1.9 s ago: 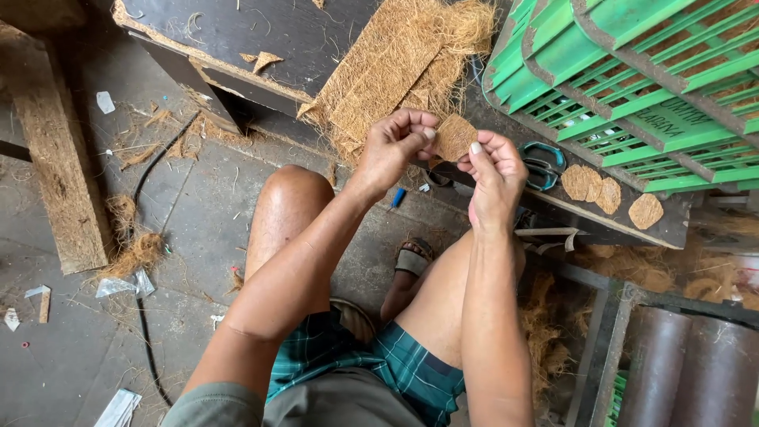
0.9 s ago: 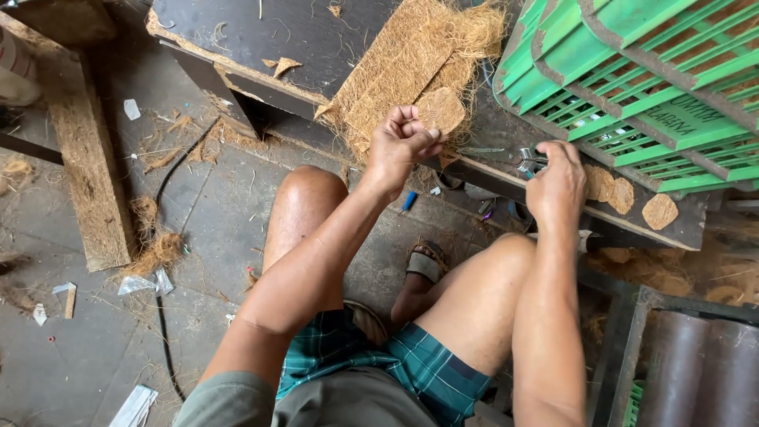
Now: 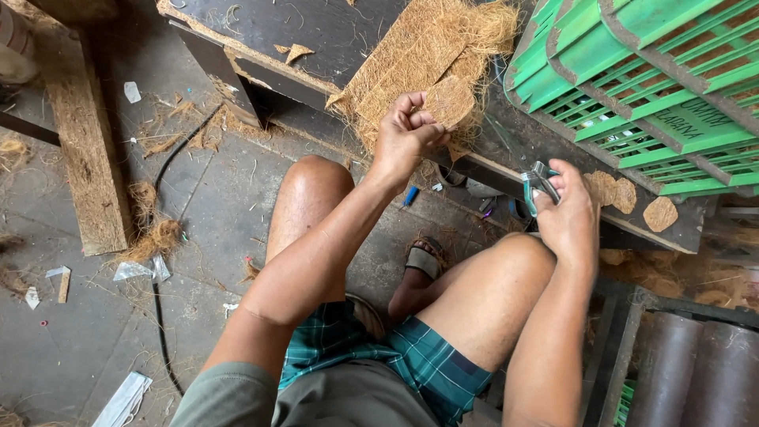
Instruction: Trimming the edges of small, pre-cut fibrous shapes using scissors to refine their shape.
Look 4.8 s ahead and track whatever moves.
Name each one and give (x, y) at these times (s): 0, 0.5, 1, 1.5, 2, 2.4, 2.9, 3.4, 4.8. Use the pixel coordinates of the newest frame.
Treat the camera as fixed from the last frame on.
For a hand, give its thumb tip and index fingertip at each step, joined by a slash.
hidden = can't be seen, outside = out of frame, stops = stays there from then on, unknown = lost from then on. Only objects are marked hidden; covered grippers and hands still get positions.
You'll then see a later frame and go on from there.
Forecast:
teal-handled scissors: (529, 174) (518, 166) (519, 168) (518, 174) (527, 153) (523, 145) (520, 135) (497, 157) (492, 164)
rounded coir fiber cutout: (448, 102) (447, 100) (438, 94) (454, 110) (480, 158) (481, 159) (474, 148) (444, 111) (445, 105)
left hand: (438, 126)/(428, 98) (420, 107)/(428, 103) (427, 111)/(421, 106) (434, 113)/(436, 100) (458, 155)/(469, 109) (460, 155)/(467, 110) (472, 167)/(469, 154) (442, 134)/(432, 136) (439, 127)/(430, 116)
right hand: (546, 198)/(557, 164) (515, 199)/(536, 169) (517, 193)/(536, 171) (510, 196)/(528, 172) (499, 179)/(520, 153) (492, 175)/(522, 144) (489, 160)/(523, 139) (490, 175)/(490, 166) (484, 184)/(488, 167)

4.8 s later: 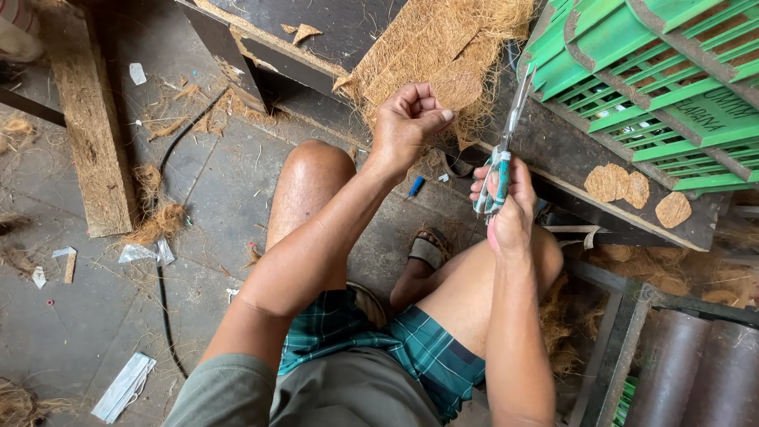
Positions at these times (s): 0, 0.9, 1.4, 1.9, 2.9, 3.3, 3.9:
teal-handled scissors: (502, 152) (499, 150) (496, 149) (495, 146) (513, 139) (527, 126) (526, 124)
rounded coir fiber cutout: (455, 88) (459, 91) (450, 85) (447, 75) (462, 80) (471, 87) (471, 87)
left hand: (448, 111)/(438, 99) (435, 95)/(439, 99) (427, 93)/(430, 95) (435, 97)/(427, 92) (446, 101)/(439, 100) (457, 110)/(449, 108) (456, 110)/(450, 108)
right hand: (493, 173)/(497, 154) (490, 172)/(496, 153) (486, 177)/(491, 151) (487, 174)/(492, 154) (503, 165)/(520, 142) (523, 154)/(536, 132) (524, 154)/(537, 132)

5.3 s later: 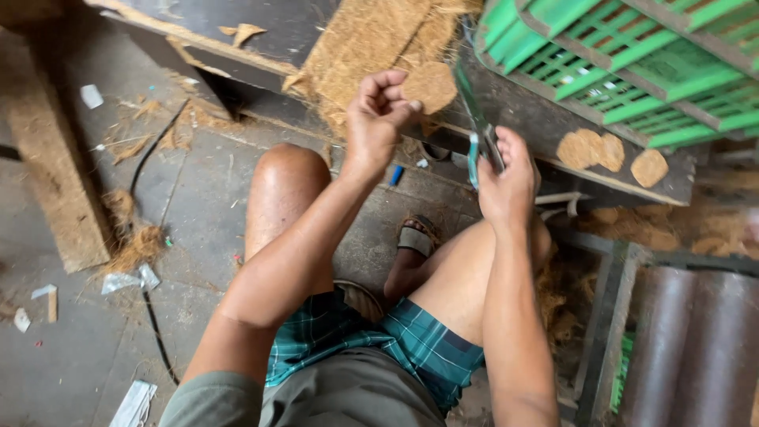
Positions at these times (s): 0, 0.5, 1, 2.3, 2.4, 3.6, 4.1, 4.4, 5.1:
teal-handled scissors: (480, 128) (486, 115) (496, 121) (466, 84) stops
rounded coir fiber cutout: (428, 88) (440, 98) (439, 94) (451, 104) (450, 105) (449, 126) (443, 126) hidden hidden
rounded coir fiber cutout: (573, 151) (573, 151) (573, 151) (570, 146) (573, 142) (481, 126) (468, 126) (460, 122) (459, 123)
left hand: (411, 105)/(403, 77) (429, 108)/(418, 82) (428, 104)/(407, 78) (437, 114)/(431, 101) (437, 115)/(431, 102) (433, 122)/(442, 118) stops
right hand: (481, 162)/(499, 133) (495, 142)/(503, 120) (505, 140)/(513, 125) (564, 154)/(587, 146) (563, 151)/(593, 129) (503, 131)/(512, 119) (495, 128)/(498, 116) (486, 124)/(490, 113) (481, 123)/(490, 112)

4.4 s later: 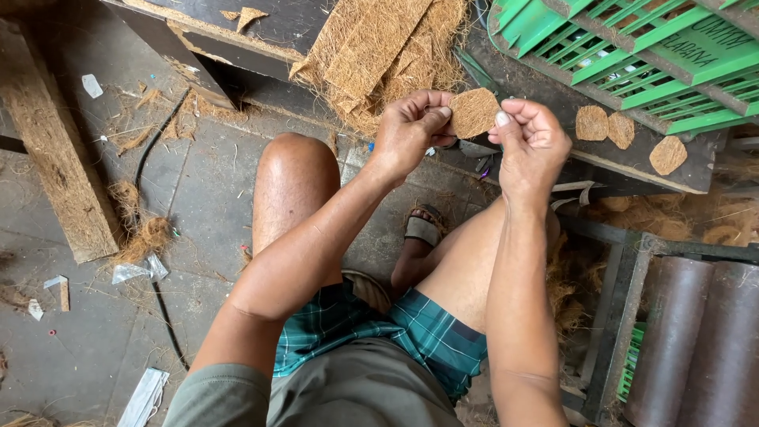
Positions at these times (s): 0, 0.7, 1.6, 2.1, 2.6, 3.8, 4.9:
rounded coir fiber cutout: hidden hidden hidden (462, 113) (455, 97) (453, 97) (455, 108)
rounded coir fiber cutout: (474, 113) (475, 114) (477, 113) (488, 109) (495, 101) (488, 99) (485, 110)
left hand: (443, 111)/(453, 105) (445, 112)/(453, 108) (448, 110)/(452, 109) (440, 108)/(444, 111) (428, 100)/(433, 102) (430, 99)/(433, 101) (433, 102)/(438, 105)
right hand: (502, 114)/(506, 104) (496, 114)/(505, 102) (500, 113)/(505, 106) (509, 109)/(521, 99) (510, 118)/(523, 101) (500, 121)/(512, 107) (501, 117)/(509, 100)

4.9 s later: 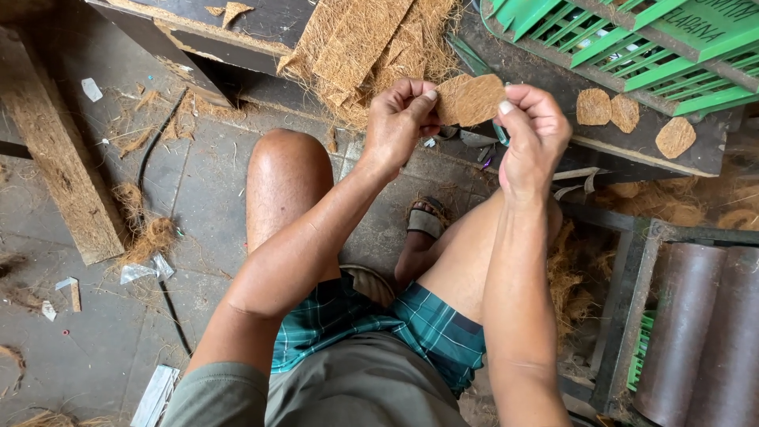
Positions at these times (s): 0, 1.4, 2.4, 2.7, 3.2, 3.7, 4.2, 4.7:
rounded coir fiber cutout: (482, 100) (465, 108) (467, 104) stops
left hand: (428, 94)/(434, 97) (449, 105)/(443, 104) (437, 93)/(441, 99) (454, 110)/(445, 94) (451, 108)/(442, 91) (452, 107)/(442, 93) (455, 110)/(445, 97) (448, 108)/(449, 99)
right hand: (499, 106)/(506, 88) (490, 108)/(493, 95) (492, 106)/(498, 94) (492, 106)/(498, 95) (498, 107)/(494, 97) (501, 110)/(496, 97) (503, 106)/(502, 96) (588, 118)/(612, 113)

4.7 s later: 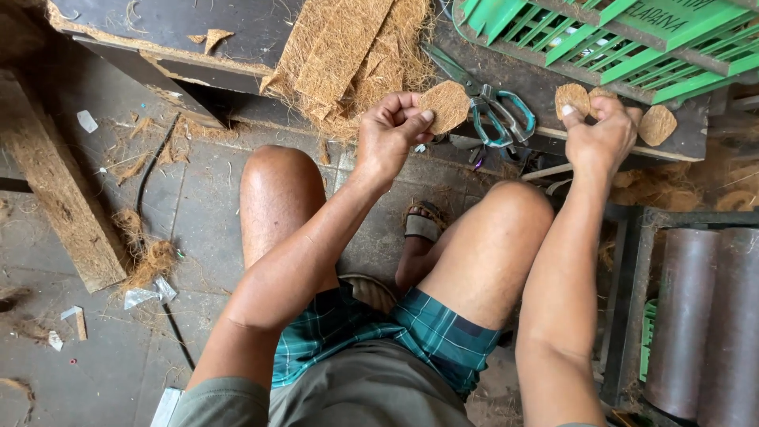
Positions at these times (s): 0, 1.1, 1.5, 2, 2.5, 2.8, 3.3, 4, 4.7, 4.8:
rounded coir fiber cutout: (572, 101) (483, 105) (450, 112) (450, 114) (450, 115) (450, 116) (451, 118) (434, 114) (446, 126) (443, 125)
rounded coir fiber cutout: (602, 96) (602, 96) (602, 96) (602, 96) (602, 96) (602, 96) (602, 96) (598, 107) (508, 122) (488, 126)
left hand: (426, 114)/(427, 106) (419, 112)/(427, 106) (420, 112)/(428, 107) (421, 115)/(430, 110) (421, 115)/(432, 112) (434, 119)/(434, 112) (440, 123)/(433, 109) (421, 114)/(428, 109) (426, 120)/(441, 120) (424, 117)/(441, 117)
right hand: (569, 114)/(592, 106) (511, 111)/(515, 100) (479, 114)/(484, 104) (475, 114)/(481, 106) (473, 114)/(478, 108) (473, 115)/(479, 109) (474, 118)/(480, 111) (598, 113)/(615, 116) (530, 122)/(543, 100) (509, 124)/(521, 97)

